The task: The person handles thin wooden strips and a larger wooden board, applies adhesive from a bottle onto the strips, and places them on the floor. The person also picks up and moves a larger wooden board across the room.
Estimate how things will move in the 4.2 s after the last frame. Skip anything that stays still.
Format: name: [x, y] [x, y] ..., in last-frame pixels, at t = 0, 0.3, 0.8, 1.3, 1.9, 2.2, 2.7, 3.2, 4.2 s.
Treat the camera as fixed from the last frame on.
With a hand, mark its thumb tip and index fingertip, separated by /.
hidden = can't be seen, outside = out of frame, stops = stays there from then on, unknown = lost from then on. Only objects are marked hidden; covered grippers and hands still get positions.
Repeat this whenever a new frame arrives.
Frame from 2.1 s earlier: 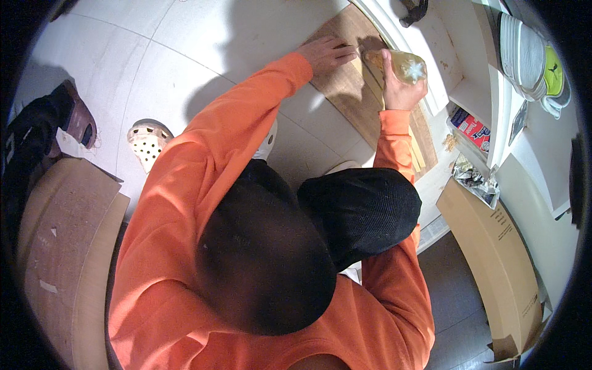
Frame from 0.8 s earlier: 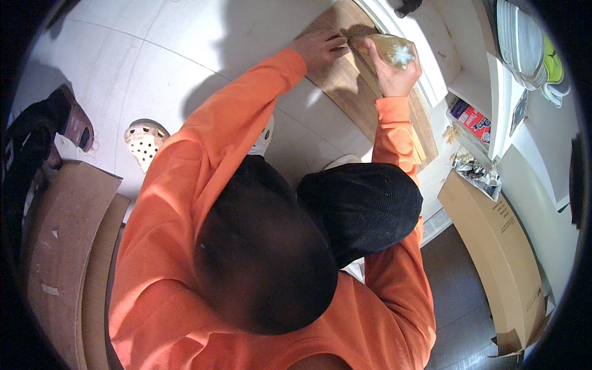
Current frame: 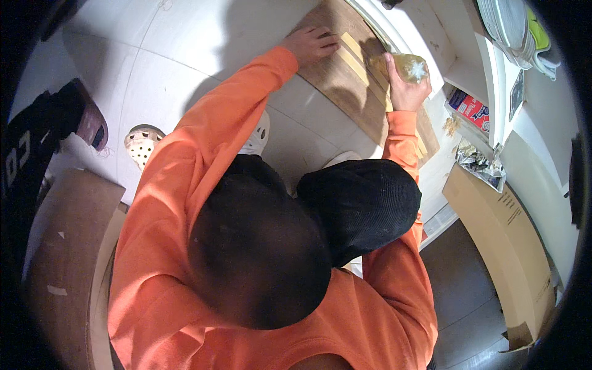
bottle of amber adhesive: [403, 68] [388, 46] [399, 71] [375, 59] [374, 54] [377, 53] [391, 64] [379, 55] [417, 124]
left hand: [322, 50]/[339, 45] [321, 49]/[337, 44] [319, 47]/[338, 43] [318, 52]/[334, 44] [322, 46]/[329, 35] [322, 45]/[329, 35] [320, 48]/[331, 42] [317, 49]/[337, 48] [311, 49]/[332, 47]
right hand: [384, 55]/[405, 58] [368, 39]/[395, 41] [384, 65]/[404, 66] [360, 52]/[379, 51] [353, 48]/[377, 45] [353, 48]/[378, 45] [378, 55]/[396, 57] [356, 52]/[384, 48] [404, 114]/[420, 116]

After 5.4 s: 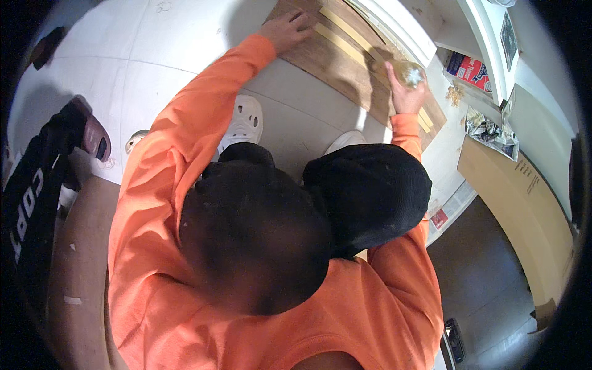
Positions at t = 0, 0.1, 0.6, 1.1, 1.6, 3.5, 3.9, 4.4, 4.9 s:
bottle of amber adhesive: [407, 74] [412, 83] [400, 67] [451, 167] [455, 144] [455, 88] stops
thin light wooden strip: [372, 68] [372, 68] [372, 68] [372, 68] [372, 68] [345, 66] [346, 70] stops
thin light wooden strip: [377, 57] [377, 57] [377, 57] [377, 57] [377, 57] [377, 57] [377, 57] [376, 69] [381, 70]
left hand: [294, 35]/[312, 29] [292, 35]/[311, 30] [283, 34]/[301, 28] [279, 32]/[300, 25] [311, 12]/outside [285, 15]/[279, 5] [276, 11]/[270, 2] [281, 7]/[279, 5] [291, 9]/[290, 7]
right hand: [385, 64]/[404, 65] [398, 72]/[416, 76] [375, 60]/[395, 60] [449, 156]/[448, 165] [452, 137]/[452, 143] [436, 75]/[448, 81] [435, 129]/[434, 127] [423, 125]/[421, 122] [423, 125]/[423, 123]

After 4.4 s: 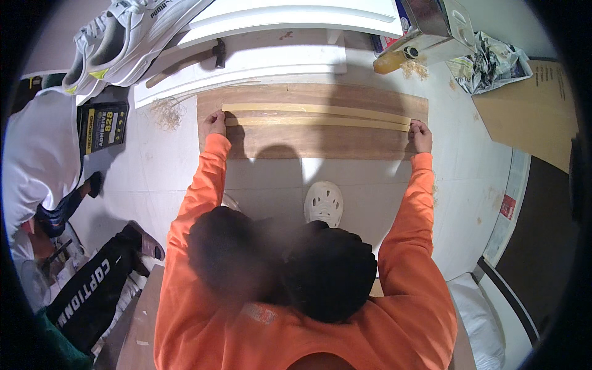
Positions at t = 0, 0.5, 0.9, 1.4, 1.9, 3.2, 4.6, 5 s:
thin light wooden strip: [319, 121] [321, 120] [322, 118] [316, 116] [313, 112] hidden outside outside
left hand: [221, 113]/[220, 111] [221, 113]/[221, 111] [223, 110]/[221, 108] [224, 107]/[223, 105] [193, 104]/[191, 97] unknown
right hand: [413, 124]/[410, 122] [412, 124]/[412, 122] [413, 122]/[413, 122] [402, 108]/[412, 108] [278, 98]/[279, 83] unknown

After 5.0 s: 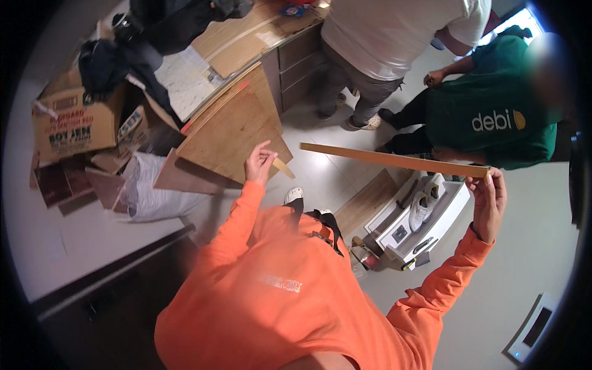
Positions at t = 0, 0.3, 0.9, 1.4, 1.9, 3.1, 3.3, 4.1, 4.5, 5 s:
thin light wooden strip: [282, 166] [285, 164] [342, 167] [396, 205] [425, 221] [436, 202] [444, 199] [445, 188] [449, 163] [453, 178]
thin light wooden strip: [393, 160] [401, 188] [450, 257] [488, 224] [460, 204] [440, 215] [439, 217] [444, 211] stops
left hand: [276, 155]/[270, 142] [284, 152]/[281, 140] [353, 152]/[353, 140] [412, 189]/[411, 177] [445, 217]/[445, 207] [464, 201]/[466, 191] [480, 203]/[484, 192] [505, 183]/[505, 172] [505, 168]/[505, 157] [508, 185]/[509, 177]
right hand: [489, 179]/[485, 175] [474, 234]/[470, 227] [461, 286]/[461, 282] [488, 257]/[488, 254] [454, 237]/[453, 232] [416, 256]/[412, 252] [419, 255]/[415, 253] [433, 236]/[430, 240] [441, 242]/[438, 243] [349, 277]/[343, 282]

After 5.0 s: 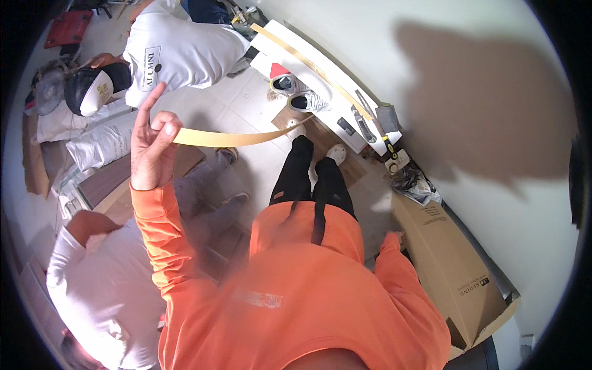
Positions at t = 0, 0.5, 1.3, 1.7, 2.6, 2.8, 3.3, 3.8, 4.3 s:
thin light wooden strip: [242, 140] [265, 126] [283, 74] [296, 74] [299, 69] [301, 71] [310, 71] stops
left hand: [173, 127]/[161, 89] [177, 96]/[178, 65] [200, 38]/[199, 32] [229, 30]/[226, 27] [231, 24]/[238, 26] [230, 27]/[239, 30] [248, 110]/[247, 110] [298, 242]/[291, 242] [326, 282]/[331, 279]
right hand: [390, 218]/[396, 217] [361, 122]/[346, 121] [377, 129]/[362, 121] [375, 125]/[364, 121] [373, 123]/[369, 125] [372, 124]/[368, 125] [371, 128]/[369, 130] [341, 137]/[338, 135] [301, 159]/[296, 158]

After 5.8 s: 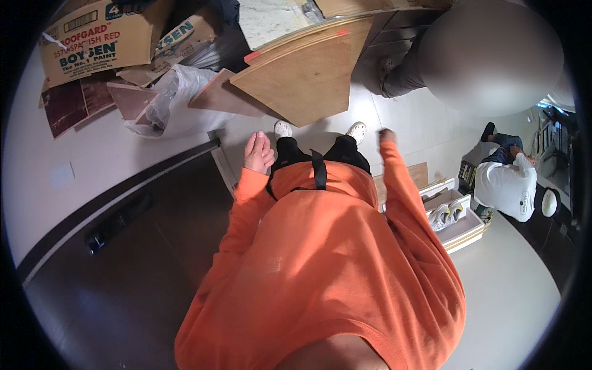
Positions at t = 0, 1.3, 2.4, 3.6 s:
large plywood board with red-marked corner: [301, 81] [301, 81] [302, 94] [305, 104]
left hand: [261, 137]/[267, 137] [229, 101]/[221, 87] [253, 125]/[252, 115] [259, 146]/[260, 132]
right hand: [378, 135]/[379, 133] [332, 189]/[334, 187] [341, 87]/[346, 82] [310, 93]/[336, 100]

